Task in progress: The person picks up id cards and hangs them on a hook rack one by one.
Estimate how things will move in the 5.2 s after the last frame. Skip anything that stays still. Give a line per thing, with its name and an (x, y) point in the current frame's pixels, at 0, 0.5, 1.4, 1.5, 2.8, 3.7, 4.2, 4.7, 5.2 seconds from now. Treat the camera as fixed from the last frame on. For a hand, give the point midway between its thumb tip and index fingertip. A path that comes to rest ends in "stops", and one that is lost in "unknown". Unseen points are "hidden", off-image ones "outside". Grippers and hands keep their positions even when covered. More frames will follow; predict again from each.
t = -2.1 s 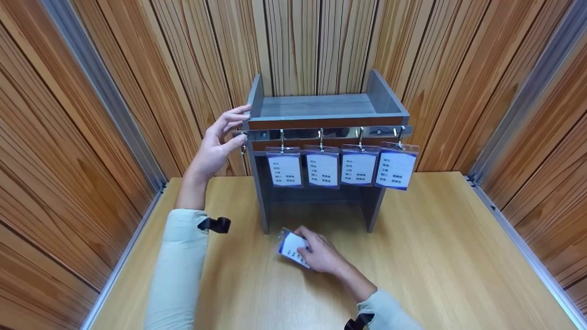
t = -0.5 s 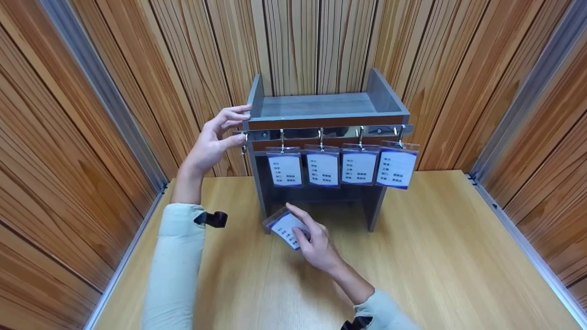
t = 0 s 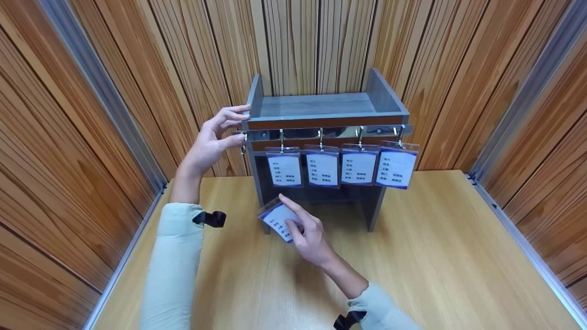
ID card in clear holder with blue border: (282, 221) (274, 209) (259, 191) (258, 189) (254, 173) stops
right hand: (287, 210) (279, 199) (266, 179) (265, 177) (259, 162) (259, 158) (257, 161) (257, 158) (257, 156)

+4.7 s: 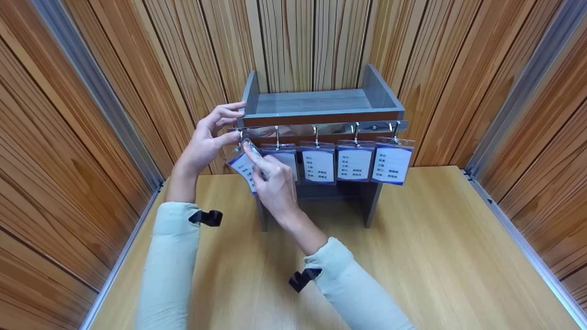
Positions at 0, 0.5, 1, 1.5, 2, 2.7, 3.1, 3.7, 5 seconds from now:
right hand: (252, 155) (253, 153) (252, 154) (252, 154) (249, 159) (249, 157) (249, 154) (250, 152) (255, 185)

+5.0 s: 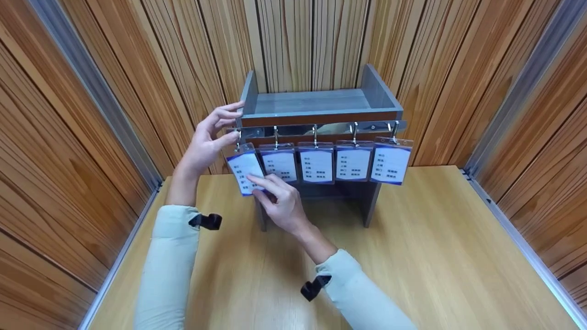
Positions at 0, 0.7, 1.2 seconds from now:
right hand: (253, 186) (267, 207) (282, 221)

